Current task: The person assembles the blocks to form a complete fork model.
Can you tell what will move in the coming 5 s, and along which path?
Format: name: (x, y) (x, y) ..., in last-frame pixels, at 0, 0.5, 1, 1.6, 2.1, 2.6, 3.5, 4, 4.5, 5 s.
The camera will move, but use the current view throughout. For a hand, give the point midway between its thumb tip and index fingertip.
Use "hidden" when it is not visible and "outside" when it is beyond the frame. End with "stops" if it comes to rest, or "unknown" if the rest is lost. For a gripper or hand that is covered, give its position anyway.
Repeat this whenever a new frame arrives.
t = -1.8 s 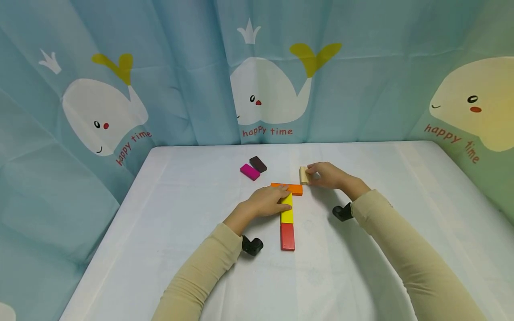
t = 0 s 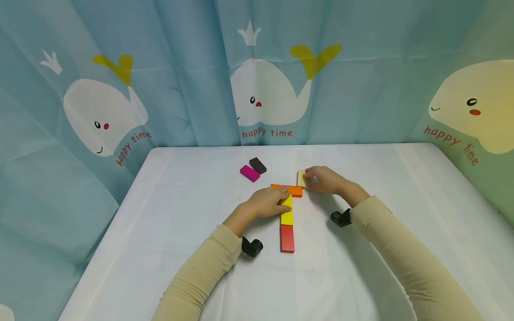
left hand: (301, 202) (300, 203) (301, 202) (301, 203) (301, 202) (301, 202) (301, 199) (298, 192) (295, 187) unknown

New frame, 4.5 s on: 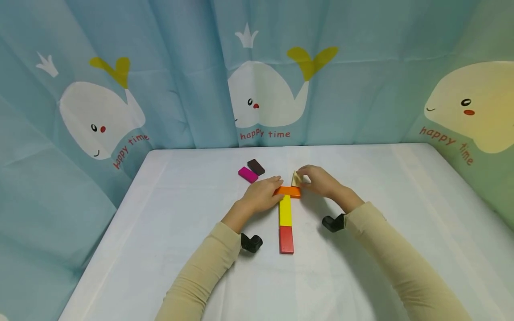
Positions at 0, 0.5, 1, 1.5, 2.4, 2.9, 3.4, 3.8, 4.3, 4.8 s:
dark brown block: (255, 167) (255, 167) (255, 167) (255, 167) (260, 168) (264, 169) (268, 170) (272, 172) (276, 173) (280, 175)
right hand: (308, 181) (303, 187) (296, 192) (291, 203) (291, 207) stops

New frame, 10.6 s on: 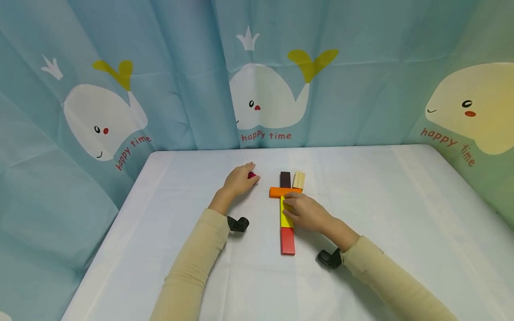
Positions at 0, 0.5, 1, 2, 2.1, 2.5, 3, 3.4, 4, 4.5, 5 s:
magenta block: (251, 176) (250, 175) (252, 175) (259, 177) (260, 177) (260, 178) (264, 179) (266, 179) (267, 179) stops
left hand: (267, 171) (261, 174) (263, 177) (270, 177) (270, 177) (270, 178) (274, 179) (276, 179) (278, 181) stops

